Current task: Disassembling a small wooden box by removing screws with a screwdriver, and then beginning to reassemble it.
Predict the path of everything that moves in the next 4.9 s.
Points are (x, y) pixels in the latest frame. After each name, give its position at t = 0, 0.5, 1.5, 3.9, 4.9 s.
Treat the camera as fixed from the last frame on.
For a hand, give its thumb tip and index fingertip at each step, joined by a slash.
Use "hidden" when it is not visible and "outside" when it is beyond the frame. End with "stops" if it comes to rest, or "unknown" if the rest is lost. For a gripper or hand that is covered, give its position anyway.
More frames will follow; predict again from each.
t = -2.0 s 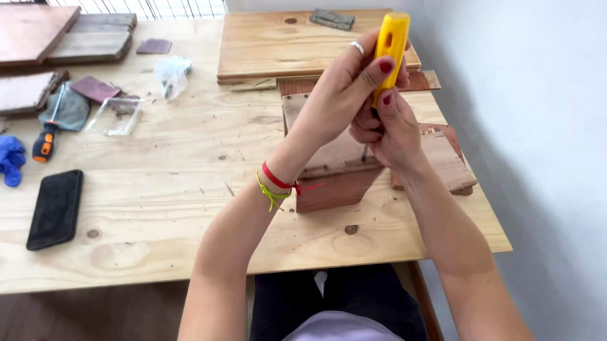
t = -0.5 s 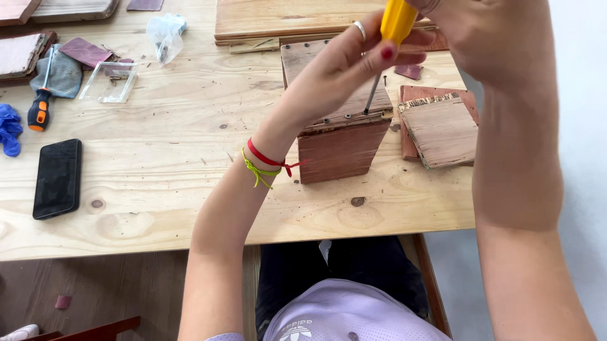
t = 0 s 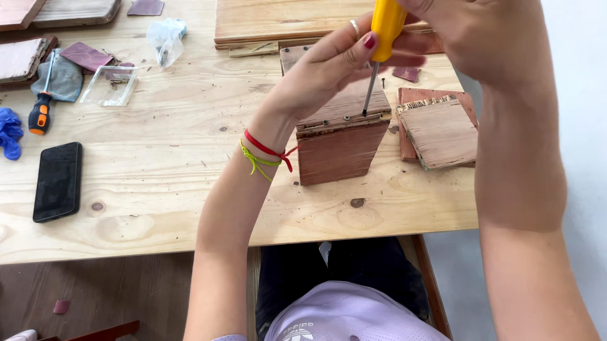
large yellow screwdriver: (383, 40) (389, 41) (371, 43) (363, 34) (335, 60)
small dark screw: (364, 114) (364, 114) (364, 114) (364, 114) (386, 94)
left hand: (375, 39)/(416, 16) (384, 47)/(413, 35) (398, 54)/(377, 32) (382, 43)/(377, 25) (329, 72)/(322, 99)

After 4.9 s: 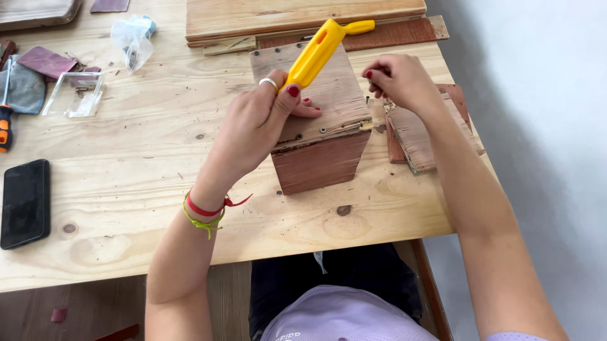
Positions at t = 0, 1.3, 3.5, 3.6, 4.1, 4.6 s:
large yellow screwdriver: (303, 71) (339, 58) (297, 72) (255, 122) (271, 84) (273, 81)
left hand: (296, 87)/(293, 113) (341, 81)/(344, 53) (319, 78)/(317, 62) (269, 72)/(279, 62) (272, 107)/(284, 123) (273, 105)/(279, 116)
right hand: (370, 74)/(364, 79) (317, 3)/(326, 47) unknown

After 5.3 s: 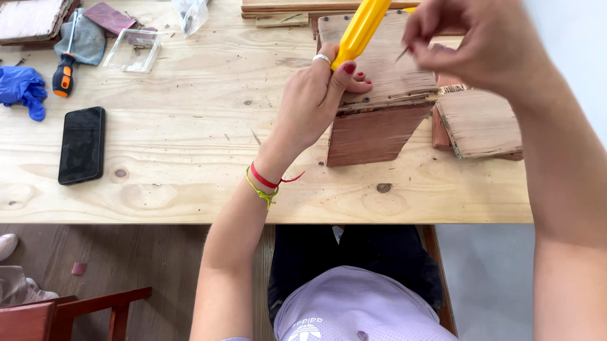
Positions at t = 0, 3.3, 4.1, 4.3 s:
large yellow screwdriver: (353, 43) (389, 16) (381, 16) (371, 34)
left hand: (349, 67)/(346, 87) (393, 8)/outside (367, 9)/(391, 12) (376, 13)/(389, 1)

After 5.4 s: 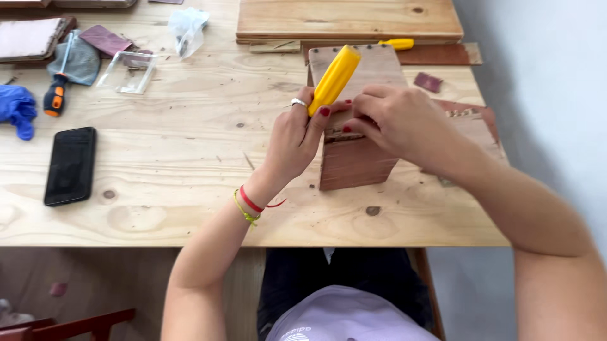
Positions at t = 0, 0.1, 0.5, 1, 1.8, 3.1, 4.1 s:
large yellow screwdriver: (326, 90) (324, 88) (329, 89) (323, 94) (319, 83) (283, 115) (292, 178)
pale wooden box body: (362, 81) (362, 81) (362, 81) (362, 81) (362, 81) (355, 109) (348, 135)
reddish-brown wooden panel: (356, 163) (356, 163) (356, 163) (356, 163) (356, 163) (462, 142) (457, 148)
small dark screw: hidden hidden hidden hidden (422, 67) hidden (385, 102)
left hand: (325, 102)/(325, 97) (320, 103)/(323, 101) (325, 106)/(324, 108) (321, 111)/(342, 102) (312, 95)/(316, 107) (319, 125)/(295, 123) (319, 164)/(310, 188)
right hand: (349, 122)/(360, 114) (354, 120)/(357, 119) (349, 131)/(339, 110) (367, 116)/(359, 119) (419, 61)/(418, 58) (492, 141)/(486, 131) (364, 193)/(386, 148)

